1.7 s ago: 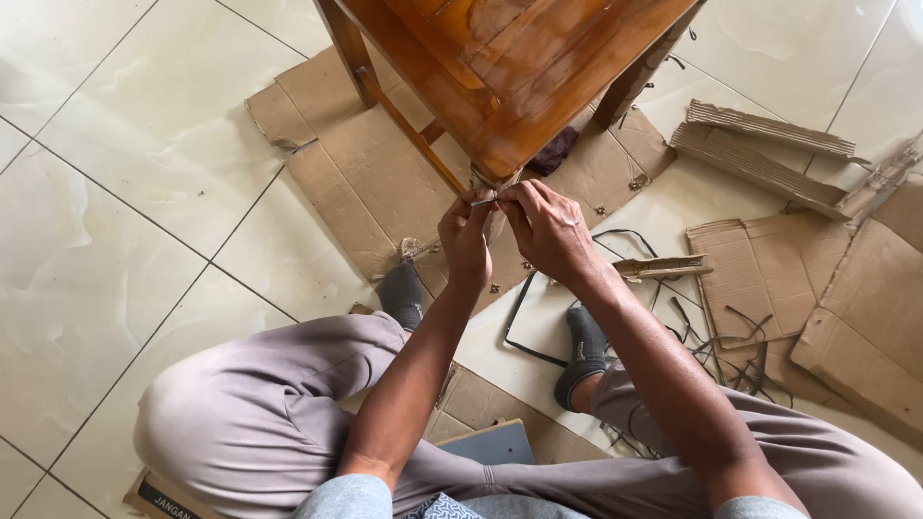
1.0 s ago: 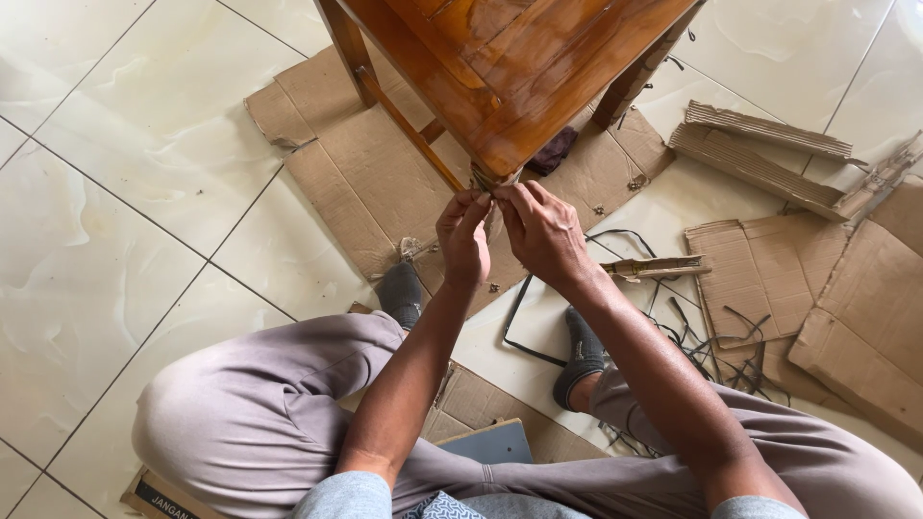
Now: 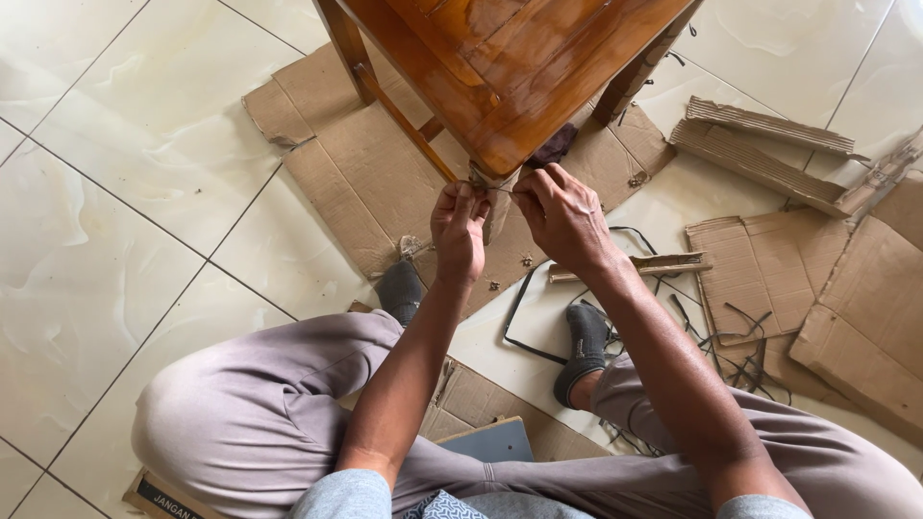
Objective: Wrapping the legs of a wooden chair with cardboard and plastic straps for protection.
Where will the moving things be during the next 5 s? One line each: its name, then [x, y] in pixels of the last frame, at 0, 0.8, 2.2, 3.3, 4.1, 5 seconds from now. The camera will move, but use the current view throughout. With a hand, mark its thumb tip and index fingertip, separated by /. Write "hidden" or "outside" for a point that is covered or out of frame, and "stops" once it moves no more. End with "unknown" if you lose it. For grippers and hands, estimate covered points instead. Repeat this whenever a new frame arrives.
left hand: [467, 185]/[471, 187] [481, 187]/[483, 194] [460, 183]/[462, 190] [486, 193]/[478, 193] [484, 189]/[497, 184] [483, 187]/[491, 187]
right hand: [518, 195]/[520, 187] [518, 177]/[526, 173] [516, 196]/[517, 191] [489, 199]/[488, 188] [499, 196]/[491, 189] [495, 192]/[495, 188]

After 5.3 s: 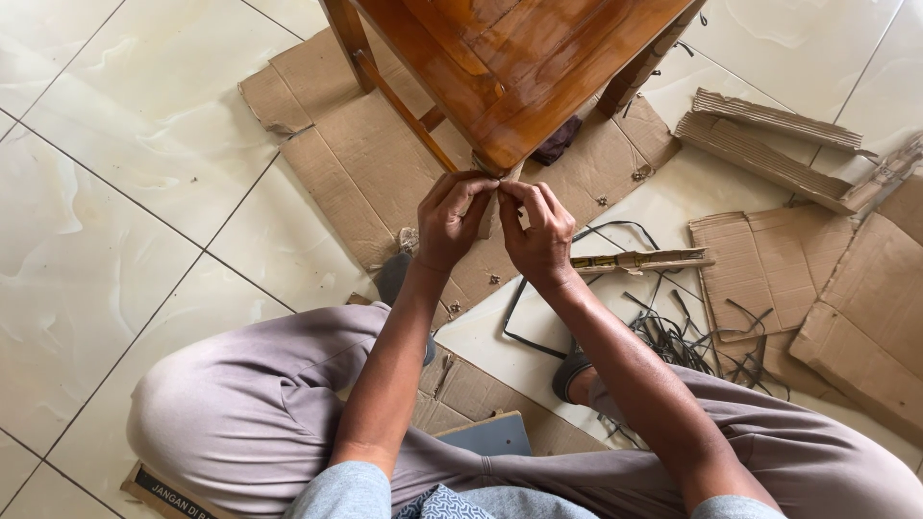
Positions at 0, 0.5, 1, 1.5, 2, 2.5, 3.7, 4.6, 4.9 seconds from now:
left hand: [491, 184]/[499, 184] [489, 188]/[490, 186] [489, 190]/[489, 188] [494, 185]/[488, 183] [491, 181]/[487, 180] [495, 176]/[490, 182] [536, 245]/[523, 251] [566, 302]/[560, 301] [562, 302]/[558, 301]
right hand: [502, 191]/[500, 186] [501, 192]/[498, 186] [500, 193]/[500, 188] [510, 191]/[512, 189] [519, 195]/[523, 196] [519, 195]/[525, 198] [608, 233]/[610, 230] [647, 295]/[645, 288] [643, 301]/[643, 297]

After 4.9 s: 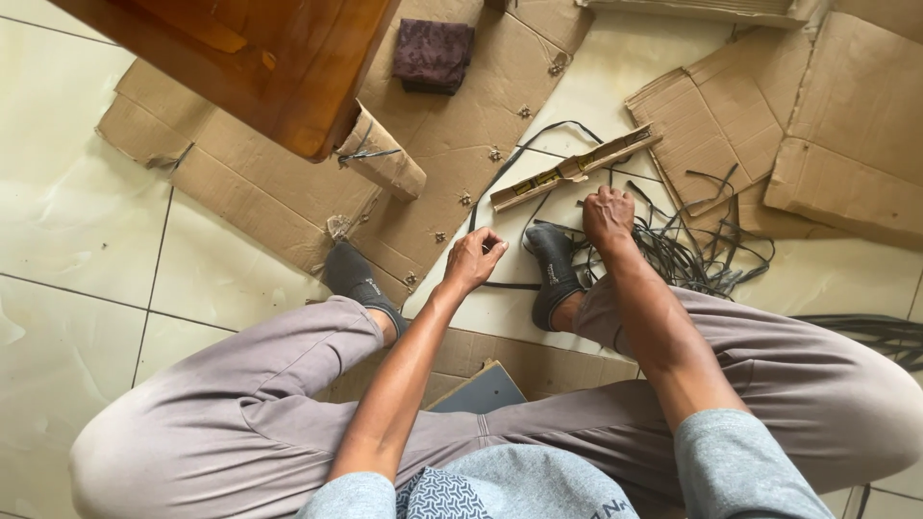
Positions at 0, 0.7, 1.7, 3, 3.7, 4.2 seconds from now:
black plastic strap: [610, 185] [459, 188] [402, 110] [397, 161] [374, 196] [374, 193]
left hand: [502, 246]/[500, 246] [474, 190]/[481, 193] [325, 116]/[340, 105] [360, 188]/[357, 186] [378, 184]/[376, 184] [379, 191]/[374, 194]
right hand: [595, 212]/[595, 208] [469, 182]/[468, 181] [392, 114]/[394, 116] [401, 180]/[401, 176] [368, 197]/[376, 199] [379, 187]/[381, 192]

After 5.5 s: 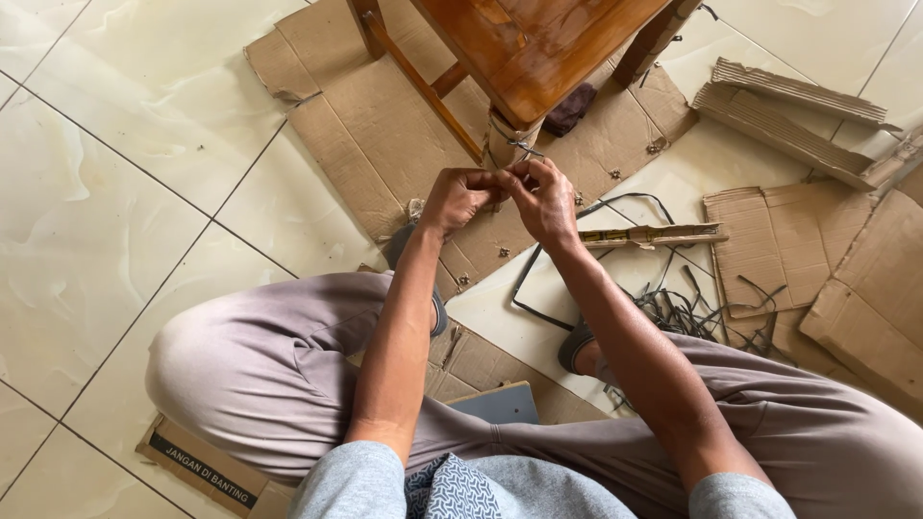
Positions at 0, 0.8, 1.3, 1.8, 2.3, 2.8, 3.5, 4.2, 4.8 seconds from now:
left hand: [503, 196]/[508, 184] [487, 182]/[486, 185] [500, 166]/[496, 169] [500, 170]/[494, 169] [493, 190]/[490, 190] [481, 172]/[471, 175] [470, 146]/[482, 159] [463, 139]/[469, 155] [485, 157]/[481, 171]
right hand: [499, 176]/[508, 176] [506, 180]/[503, 176] [508, 173]/[509, 172] [512, 174]/[510, 167] [507, 183]/[505, 177] [527, 173]/[524, 161] [531, 178]/[519, 163] [535, 178]/[524, 174] [530, 185]/[522, 166]

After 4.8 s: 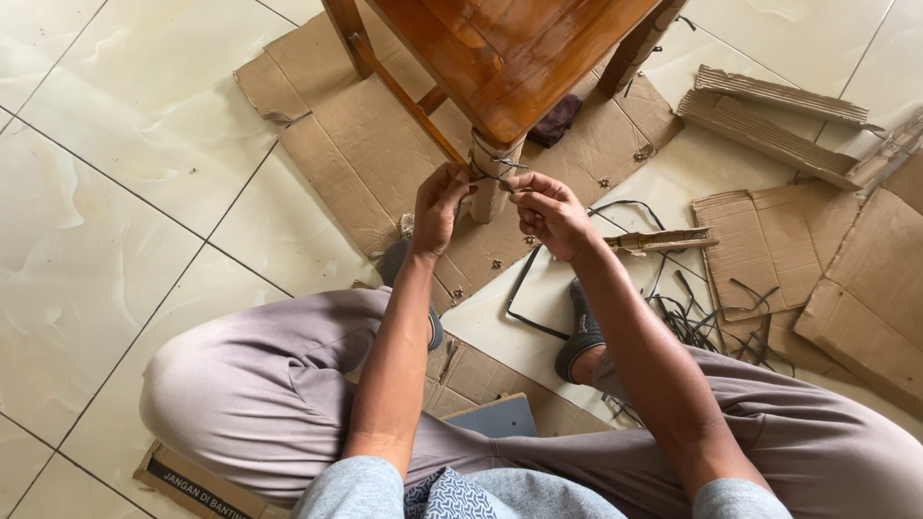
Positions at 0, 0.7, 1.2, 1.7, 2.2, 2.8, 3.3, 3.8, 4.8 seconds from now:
left hand: [471, 175]/[467, 188] [486, 179]/[483, 184] [491, 179]/[484, 179] [492, 188]/[487, 185] [482, 193]/[484, 188] [490, 189]/[486, 181] [487, 169]/[480, 169] [490, 167]/[482, 166] [544, 190]/[531, 192]
right hand: [517, 200]/[508, 182] [491, 191]/[491, 184] [492, 195]/[489, 187] [492, 189]/[495, 184] [491, 196]/[490, 183] [487, 197]/[489, 185] [493, 197]/[496, 194] [491, 201]/[494, 204] [523, 231]/[524, 230]

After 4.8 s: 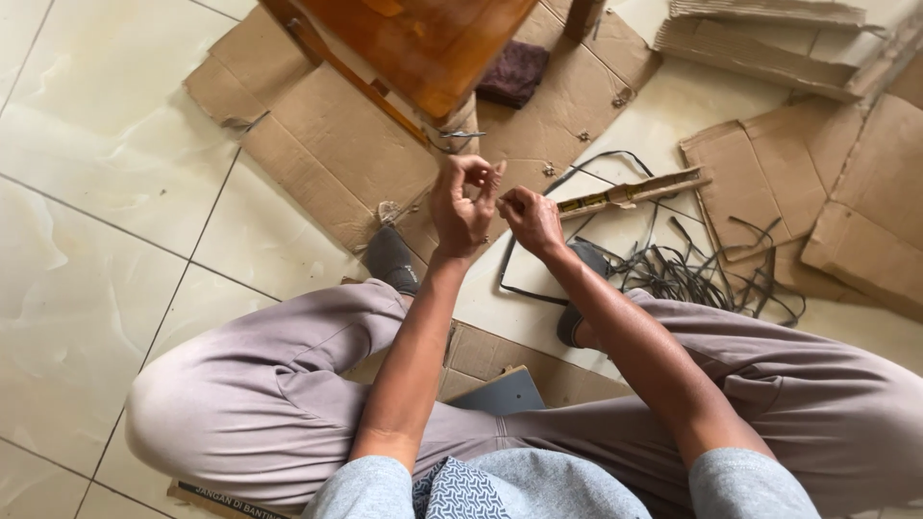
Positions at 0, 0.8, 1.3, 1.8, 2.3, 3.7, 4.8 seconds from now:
black plastic strap: hidden [681, 230] [649, 211] [561, 190] [495, 191] [429, 137] [487, 154]
left hand: [504, 164]/[489, 168] [591, 271]/[594, 268] [587, 257]/[592, 249] [562, 210]/[567, 210] [497, 188]/[498, 192] [433, 152]/[426, 136] [458, 178]/[455, 176]
right hand: [501, 207]/[502, 205] [670, 241]/[675, 234] [630, 221]/[626, 225] [580, 184]/[568, 179] [522, 204]/[523, 207] [493, 125]/[493, 134] [500, 161]/[501, 165]

